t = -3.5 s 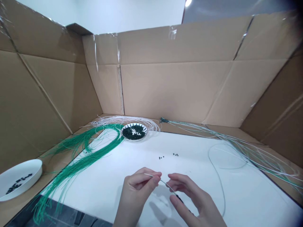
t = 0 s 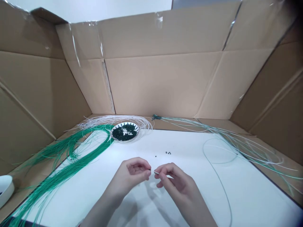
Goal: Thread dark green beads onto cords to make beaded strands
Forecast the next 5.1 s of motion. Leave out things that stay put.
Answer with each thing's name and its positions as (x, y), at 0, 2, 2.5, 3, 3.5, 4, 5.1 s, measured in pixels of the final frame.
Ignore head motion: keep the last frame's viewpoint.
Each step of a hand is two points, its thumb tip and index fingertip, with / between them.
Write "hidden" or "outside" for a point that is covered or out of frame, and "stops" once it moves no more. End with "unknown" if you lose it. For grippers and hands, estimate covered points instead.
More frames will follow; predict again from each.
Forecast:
pale green beading cord: (223, 185) hidden hidden (168, 177) (181, 181) stops
large dark green bead: hidden hidden hidden (110, 177) (130, 181) (131, 183) (130, 188)
left hand: (152, 172)/(150, 171) outside outside (114, 179)/(110, 173) (134, 183)/(130, 176) (135, 185)/(130, 181) (131, 188)/(130, 189)

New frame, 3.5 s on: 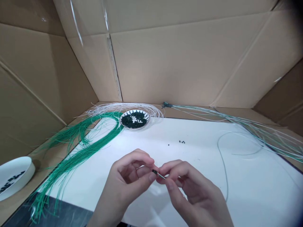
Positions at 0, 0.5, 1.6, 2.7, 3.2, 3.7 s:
pale green beading cord: (226, 177) (231, 179) (228, 179) (226, 177) (222, 174) (216, 173)
large dark green bead: (154, 172) (156, 174) (154, 179) (154, 180) (150, 174) (153, 173)
left hand: (158, 174)/(153, 166) (160, 176)/(155, 171) (153, 178)/(157, 181) (154, 180)/(154, 183) (153, 177)/(146, 173) (156, 172)/(153, 170)
right hand: (165, 175)/(168, 189) (168, 179)/(170, 192) (166, 187)/(171, 200) (161, 186)/(169, 196) unknown

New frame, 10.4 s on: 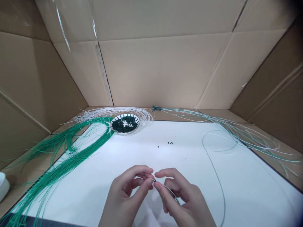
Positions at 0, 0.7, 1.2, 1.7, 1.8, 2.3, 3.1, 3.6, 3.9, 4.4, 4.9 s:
pale green beading cord: (220, 182) (223, 181) (199, 177) (170, 175) (172, 175) (175, 177) (177, 179) (176, 180) (176, 180) (175, 180) (182, 180)
large dark green bead: (154, 180) (141, 181) (129, 181) (114, 186) (112, 187) (114, 190) (114, 194) (119, 192) (118, 191) (118, 192) (123, 197)
left hand: (156, 177)/(154, 174) (153, 168)/(149, 166) (133, 179)/(125, 168) (119, 184)/(110, 172) (117, 184)/(108, 173) (118, 188)/(110, 174) (116, 189)/(111, 174) (120, 188)/(117, 176) (119, 187)/(115, 176) (120, 188)/(114, 181) (122, 196)/(122, 186)
right hand: (156, 179)/(153, 185) (156, 176)/(155, 174) (141, 184)/(141, 199) unknown

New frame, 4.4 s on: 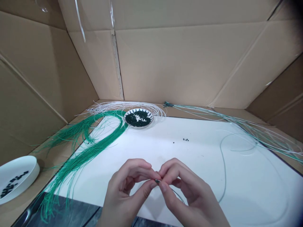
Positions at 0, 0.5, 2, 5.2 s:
pale green beading cord: (225, 174) (228, 175) (262, 177) (284, 170)
large dark green bead: (157, 181) (159, 187) hidden hidden
small dark green bead: (174, 143) (174, 143) (174, 143) (185, 153)
left hand: (160, 178)/(152, 170) (154, 186)/(161, 176) (169, 174)/(168, 184) (187, 149)/(187, 155)
right hand: (159, 181)/(166, 195) (163, 185)/(171, 201) unknown

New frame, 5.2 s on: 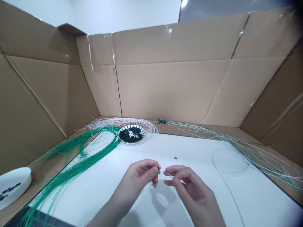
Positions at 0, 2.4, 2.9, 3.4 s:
pale green beading cord: (228, 188) (169, 177) (170, 177) (177, 184)
left hand: (161, 165)/(162, 172) (122, 184)/(126, 184) (122, 186)/(126, 185) (126, 185)/(128, 187)

